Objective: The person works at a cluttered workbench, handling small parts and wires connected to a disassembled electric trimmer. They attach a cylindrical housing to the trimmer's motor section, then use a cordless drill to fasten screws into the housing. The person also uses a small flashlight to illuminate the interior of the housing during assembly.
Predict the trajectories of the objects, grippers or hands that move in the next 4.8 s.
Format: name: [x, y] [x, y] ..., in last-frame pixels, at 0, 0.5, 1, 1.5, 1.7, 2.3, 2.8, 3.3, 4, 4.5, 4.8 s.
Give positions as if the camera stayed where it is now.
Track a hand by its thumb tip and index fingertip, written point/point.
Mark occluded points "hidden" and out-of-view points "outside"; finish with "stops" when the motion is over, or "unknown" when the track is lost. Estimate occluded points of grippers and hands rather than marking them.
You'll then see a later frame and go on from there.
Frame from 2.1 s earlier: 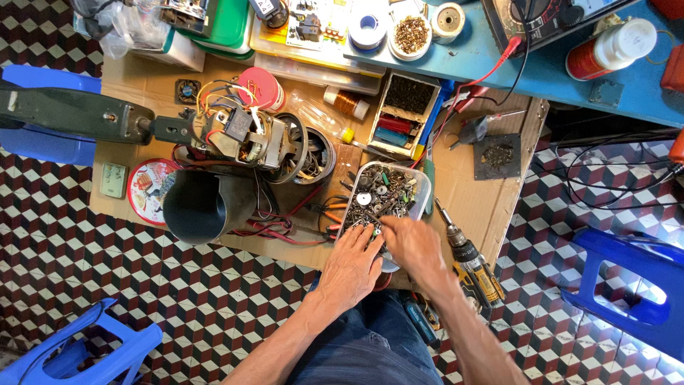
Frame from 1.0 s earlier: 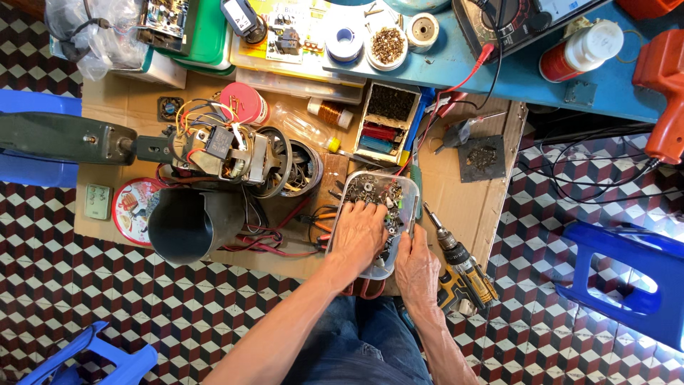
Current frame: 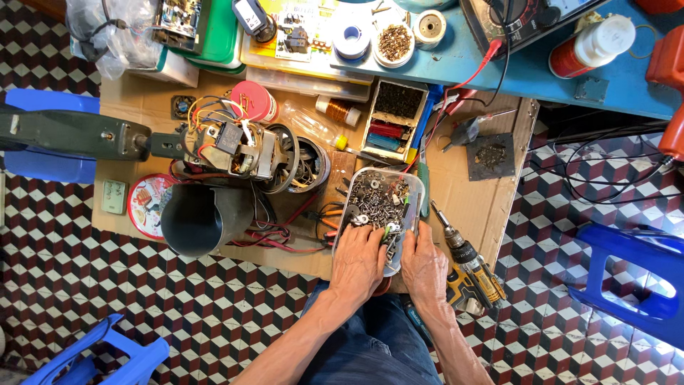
small metal screw: hidden hidden hidden hidden hidden hidden [383, 196] [380, 200] [293, 236] [171, 151] [194, 137]
left hand: [383, 248]/[381, 230] [375, 213]/[363, 176] [392, 220]/[392, 203] [382, 204]/[377, 193] [381, 187]/[369, 177] [385, 186]/[379, 182] [377, 201]/[378, 186] [365, 201]/[374, 197] [272, 254]/[289, 244] [162, 159]/[166, 150] [187, 142]/[191, 135]
right hand: [409, 234]/[417, 224] [411, 233]/[417, 224] [409, 233]/[416, 224] [408, 235]/[413, 225] [409, 233]/[415, 225] [412, 234]/[417, 225] [401, 237]/[410, 219] [403, 221]/[399, 213] [308, 236]/[306, 227] [244, 223]/[250, 207] [246, 232]/[255, 218]

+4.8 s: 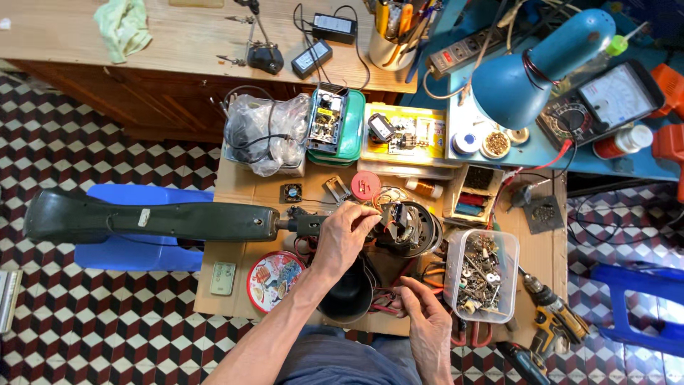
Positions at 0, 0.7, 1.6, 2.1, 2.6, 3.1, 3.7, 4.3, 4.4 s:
left hand: [378, 218]/[375, 213] [379, 217]/[377, 210] [380, 216]/[377, 209] [381, 220]/[384, 205] [390, 219]/[388, 199] [372, 220]/[372, 203] stops
right hand: [407, 292]/[403, 279] [413, 295]/[412, 282] [409, 298]/[409, 287] [407, 298]/[406, 286] [410, 302]/[410, 289] [419, 303]/[419, 292] [419, 299]/[418, 288] [410, 296]/[409, 286] [415, 299]/[415, 289]

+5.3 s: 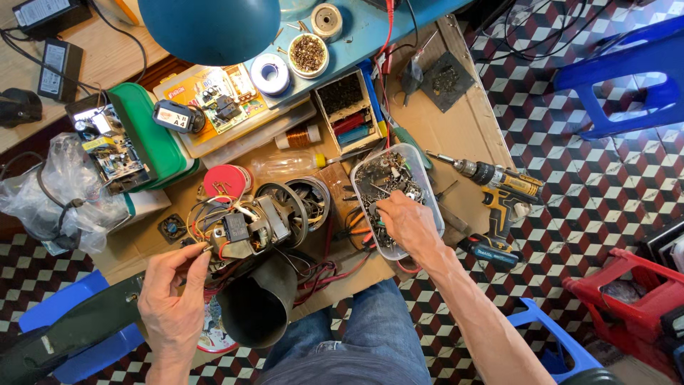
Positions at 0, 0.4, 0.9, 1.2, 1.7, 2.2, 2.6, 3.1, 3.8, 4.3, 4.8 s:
small metal screw: [208, 247] [210, 247] [203, 245] [201, 247] [208, 247] [212, 253] [208, 256] [207, 256] [213, 260] [212, 261] [205, 265]
small metal screw: hidden hidden [396, 189] [396, 193] [382, 222] [358, 266] [346, 276] [328, 276] [296, 281] [299, 284] [288, 281]
left hand: [206, 258]/[199, 246] [208, 256]/[200, 250] [201, 257]/[196, 248] [198, 258]/[192, 248] [207, 265]/[198, 246] [208, 264]/[205, 256] [205, 267]/[202, 253] [204, 268]/[202, 254] [208, 271]/[206, 259] [207, 270]/[205, 260] [201, 274]/[197, 266]
right hand: [383, 214]/[380, 206] [379, 212]/[379, 206] [405, 190]/[397, 191] [407, 197]/[396, 196] [392, 225]/[387, 217] [369, 273]/[361, 257] [356, 285]/[349, 268] [339, 284]/[331, 269] [328, 291]/[303, 273] [317, 297]/[305, 275] [308, 294]/[296, 273]

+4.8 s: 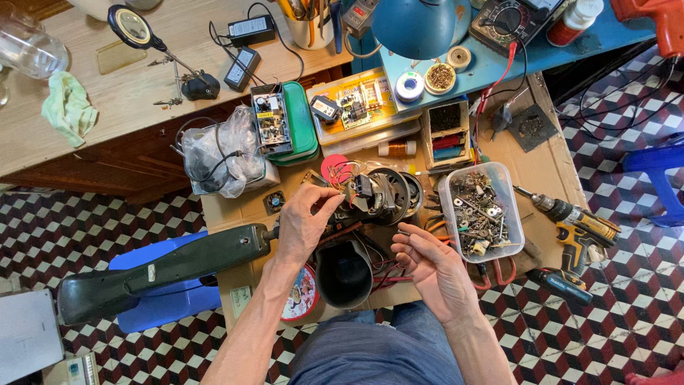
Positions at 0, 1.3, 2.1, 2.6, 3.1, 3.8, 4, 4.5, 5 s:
small metal screw: [400, 228] [398, 228] [398, 226] [380, 220] [383, 217] [393, 226] [412, 235] stops
right hand: [419, 238]/[404, 226] [429, 229]/[402, 226] [430, 228]/[403, 225] [411, 220]/[382, 220] [411, 218]/[386, 216] [413, 230]/[397, 226] [422, 240]/[415, 234] stops

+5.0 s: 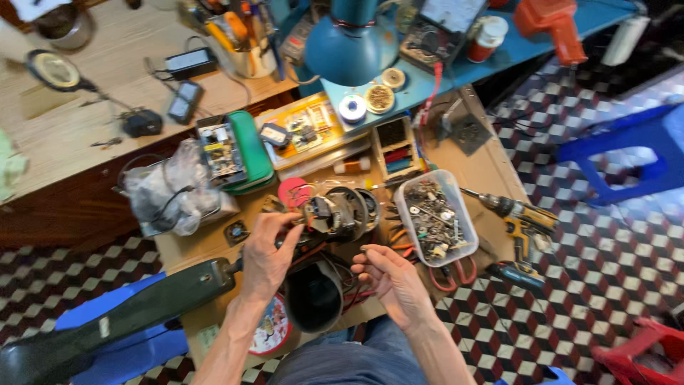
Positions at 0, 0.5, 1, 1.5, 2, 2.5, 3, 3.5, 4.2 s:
dark grey cylindrical motor housing: [313, 296] [313, 296] [313, 296] [313, 296] [313, 296] [313, 296] [311, 286] [260, 326] [296, 207]
small metal screw: [302, 221] [291, 212] [276, 221] [277, 219] hidden hidden hidden hidden hidden
small metal screw: [362, 249] [361, 247] [359, 246] [386, 248] hidden hidden hidden hidden hidden
left hand: [301, 227]/[295, 216] [288, 220]/[286, 216] [269, 231]/[276, 218] [269, 228]/[277, 223] [273, 259]/[281, 251] [269, 284]/[274, 279] [247, 297]/[252, 295] [239, 310]/[249, 294] [252, 219]/[263, 212]
right hand: [374, 253]/[364, 250] [376, 251]/[366, 249] [372, 248]/[364, 246] [395, 252]/[390, 245] [419, 236]/[414, 237] [389, 224]/[390, 219] [341, 315]/[342, 308] [322, 300]/[323, 295] [357, 196]/[355, 203]

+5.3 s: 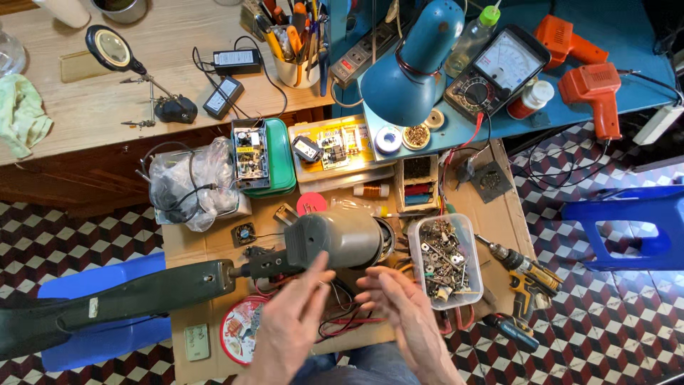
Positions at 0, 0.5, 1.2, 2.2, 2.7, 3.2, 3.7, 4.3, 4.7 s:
dark grey cylindrical motor housing: [333, 240] [347, 219] [339, 230] [338, 228] [344, 229] [345, 225] [349, 222] [348, 227] [342, 229]
left hand: [323, 292]/[319, 256] [341, 258]/[312, 179] [328, 256]/[325, 199] [337, 269]/[321, 204] [338, 266]/[323, 204] [345, 265]/[325, 199] [344, 260]/[323, 197] [343, 267]/[325, 199] [300, 231]/[277, 207]
right hand: [388, 274]/[371, 268] [398, 226]/[388, 230] [382, 235]/[376, 237] [385, 227]/[375, 235] [382, 228]/[375, 235] [385, 225]/[374, 230] [390, 224]/[376, 228] [382, 226]/[377, 229] [403, 234]/[395, 239]

